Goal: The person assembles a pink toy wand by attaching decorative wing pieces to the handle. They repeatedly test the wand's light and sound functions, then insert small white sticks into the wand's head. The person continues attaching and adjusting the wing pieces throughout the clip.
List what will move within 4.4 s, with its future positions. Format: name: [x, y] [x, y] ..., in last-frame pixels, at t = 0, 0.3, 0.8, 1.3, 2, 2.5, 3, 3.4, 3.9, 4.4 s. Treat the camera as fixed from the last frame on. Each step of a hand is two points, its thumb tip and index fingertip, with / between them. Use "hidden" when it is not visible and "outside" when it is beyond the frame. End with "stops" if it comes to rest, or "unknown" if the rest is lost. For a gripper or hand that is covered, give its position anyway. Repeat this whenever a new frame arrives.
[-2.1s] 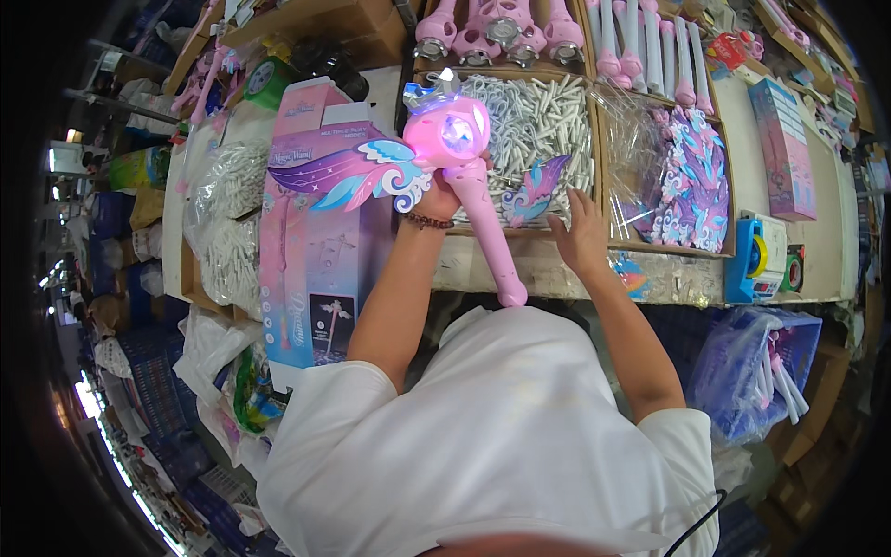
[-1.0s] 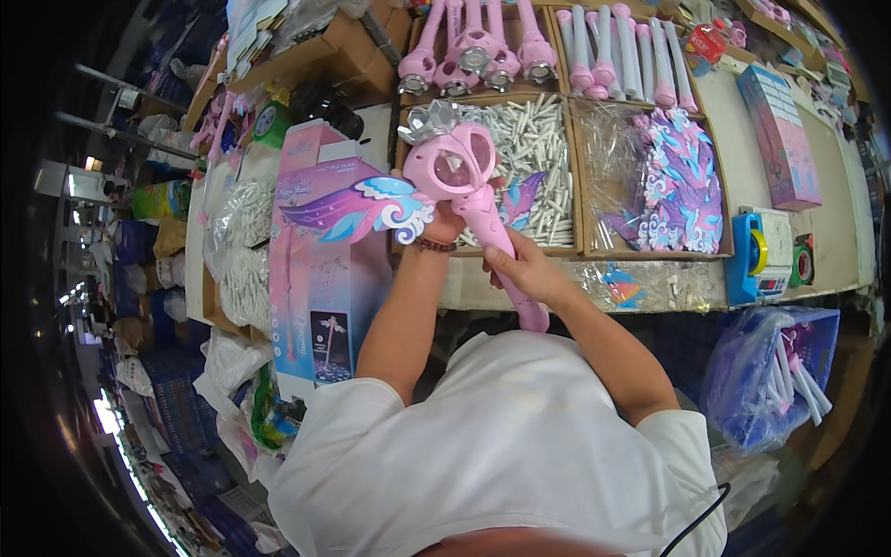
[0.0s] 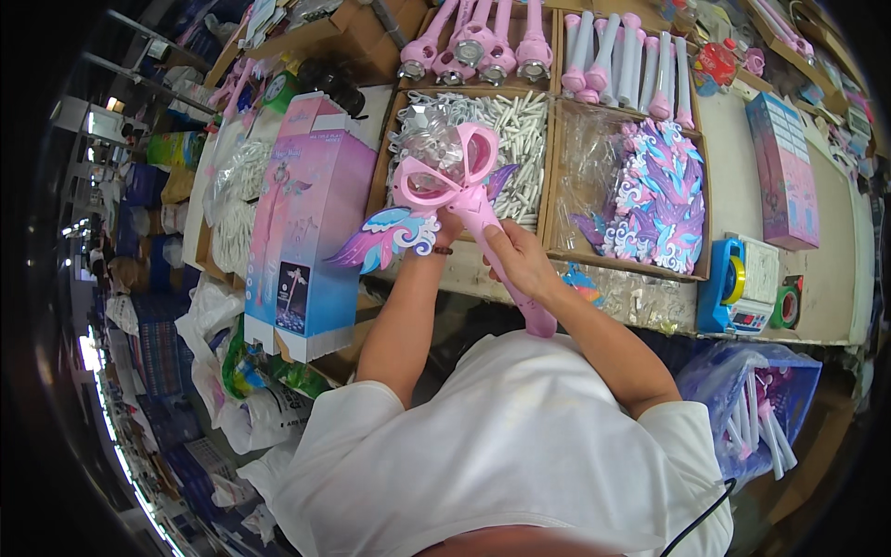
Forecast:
pink toy wand: [471, 209] [472, 215] [494, 214] [488, 214] [490, 214] [479, 220] [433, 241] [390, 211] [364, 156] [378, 153]
purple and blue wing piece: [498, 180] [498, 180] [498, 180] [498, 180] [498, 180] [498, 180] [498, 180] [480, 193] [484, 177] [476, 103]
left hand: [453, 190]/[463, 163] [418, 176]/[465, 138] [434, 179]/[472, 150] [441, 172]/[481, 145] [438, 183]/[475, 157] [422, 169]/[463, 140] [385, 192]/[431, 159] [358, 179]/[390, 153] [339, 139]/[370, 103] [351, 118]/[392, 89]
right hand: [487, 229]/[485, 248] [489, 235]/[483, 246] [500, 236]/[492, 240] [494, 238]/[489, 239] [492, 235]/[488, 239] [491, 237]/[480, 245] [459, 256]/[440, 267] [474, 215]/[491, 225] [483, 194]/[484, 201] [459, 120]/[456, 123]

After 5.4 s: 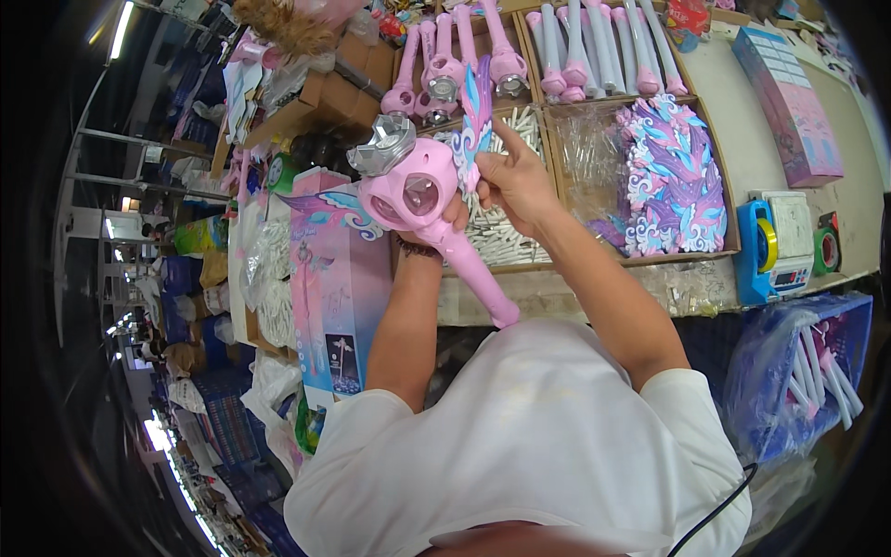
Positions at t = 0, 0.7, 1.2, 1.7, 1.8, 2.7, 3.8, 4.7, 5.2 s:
pink toy wand: [433, 227] [424, 222] [424, 226] [424, 229] [423, 233] [449, 243] [456, 197] [460, 204] [435, 210]
purple and blue wing piece: [473, 123] [484, 120] [497, 161] [507, 163] [507, 169] [527, 182] [516, 115] [518, 126] [495, 127]
left hand: [384, 183]/[432, 157] [387, 190]/[437, 157] [391, 187]/[446, 168] [387, 186]/[440, 177] [387, 188]/[436, 183] [419, 197]/[462, 200] [463, 225]/[469, 208] [456, 229]/[474, 202] [383, 208]/[433, 167]
right hand: [477, 157]/[482, 128] [502, 156]/[497, 164] [464, 193]/[460, 193] [461, 199]/[460, 203] [457, 206]/[455, 213] [480, 211]/[479, 214] [476, 244]/[473, 262] [480, 254]/[476, 265] [456, 265]/[458, 266]

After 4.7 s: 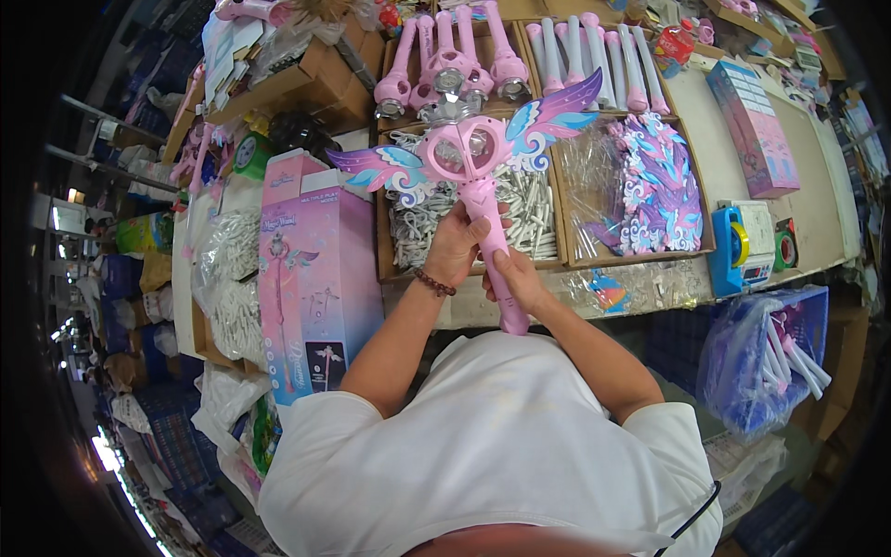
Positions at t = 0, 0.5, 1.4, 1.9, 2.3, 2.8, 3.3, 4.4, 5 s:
pink toy wand: [477, 196] [458, 199] [489, 236] [482, 221] [445, 185] [526, 123] [574, 3] [542, 94] [490, 179]
purple and blue wing piece: [550, 123] [534, 121] [584, 188] [576, 155] [481, 92] [492, 43] hidden [544, 16] [541, 106]
left hand: [482, 220]/[489, 195] [414, 188]/[460, 153] [466, 236]/[487, 203] [449, 222]/[471, 184] [406, 180]/[428, 164] [525, 263]/[528, 250] [518, 268]/[520, 255] [511, 237]/[516, 228] [468, 178]/[477, 164]
right hand: [498, 248]/[484, 262] [474, 259]/[468, 263] [488, 230]/[492, 206] [470, 218]/[493, 175] [488, 278]/[501, 247] [544, 185]/[543, 194] [541, 55]/[557, 53] [566, 168]/[582, 153] [496, 198]/[483, 200]

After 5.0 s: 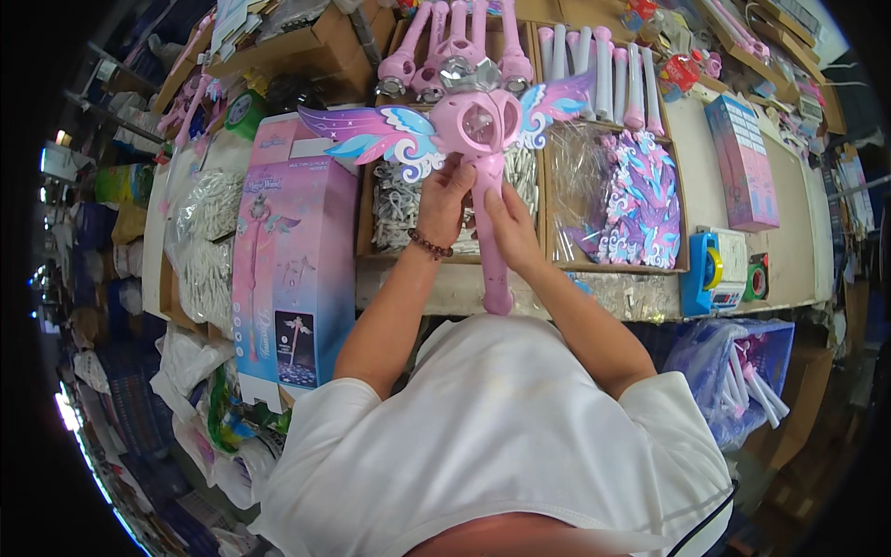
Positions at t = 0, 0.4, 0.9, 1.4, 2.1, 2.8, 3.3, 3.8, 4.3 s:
pink toy wand: [486, 170] [483, 175] [482, 189] [451, 202] [473, 191] [469, 188] [439, 211] [457, 205] [443, 205]
purple and blue wing piece: [551, 107] [559, 108] [558, 147] [525, 108] [562, 153] [543, 242] stops
left hand: [465, 166]/[475, 153] [437, 174]/[461, 166] [382, 145]/[437, 122] [417, 144]/[451, 128] [454, 162]/[469, 145] [421, 189]/[443, 170] [351, 179]/[425, 136] [422, 176]/[452, 158] [397, 160]/[439, 137]
right hand: [489, 190]/[474, 190] [492, 198]/[477, 190] [494, 209]/[476, 199] [462, 228]/[460, 205] [478, 213]/[473, 195] [476, 213]/[472, 196] [453, 232]/[443, 217] [468, 221]/[458, 211] [460, 223]/[443, 217]

